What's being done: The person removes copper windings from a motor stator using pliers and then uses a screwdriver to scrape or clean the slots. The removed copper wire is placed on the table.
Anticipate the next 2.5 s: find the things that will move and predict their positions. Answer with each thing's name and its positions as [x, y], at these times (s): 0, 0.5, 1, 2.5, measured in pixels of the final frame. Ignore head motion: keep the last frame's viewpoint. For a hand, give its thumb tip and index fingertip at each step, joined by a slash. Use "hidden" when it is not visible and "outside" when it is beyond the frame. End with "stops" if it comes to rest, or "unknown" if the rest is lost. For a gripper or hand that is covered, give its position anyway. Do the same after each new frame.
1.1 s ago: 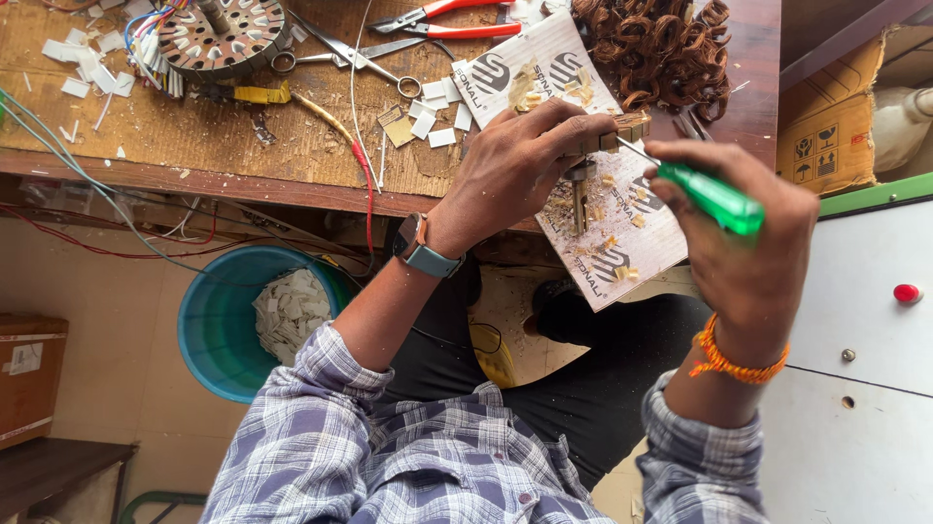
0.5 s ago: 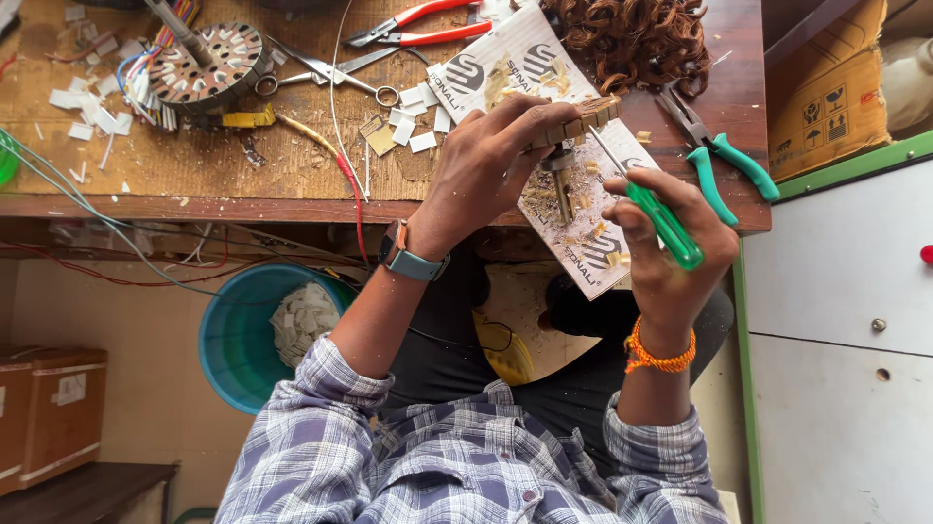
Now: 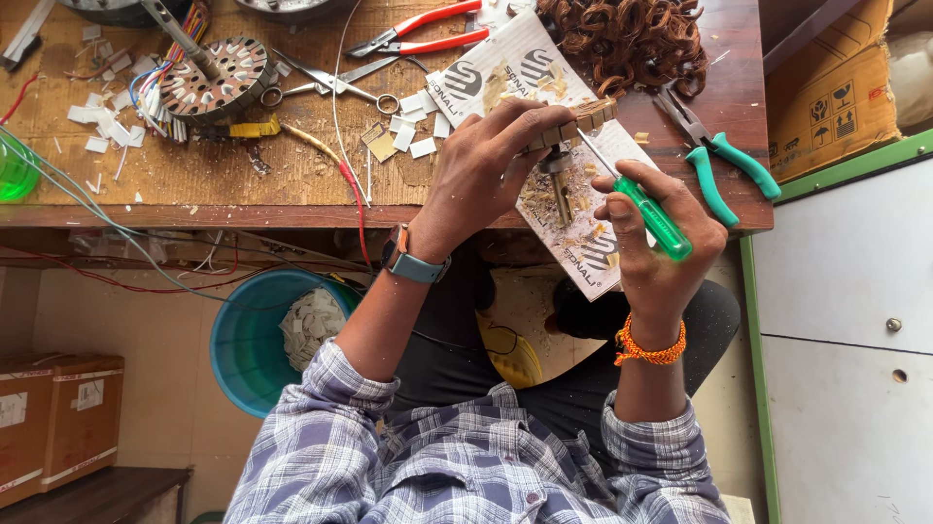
green-handled screwdriver: [640, 201] [642, 230] [636, 211] [648, 151]
right hand: [609, 192]/[623, 163] [619, 216]/[631, 197] [609, 201]/[625, 174] [593, 139]/[587, 131]

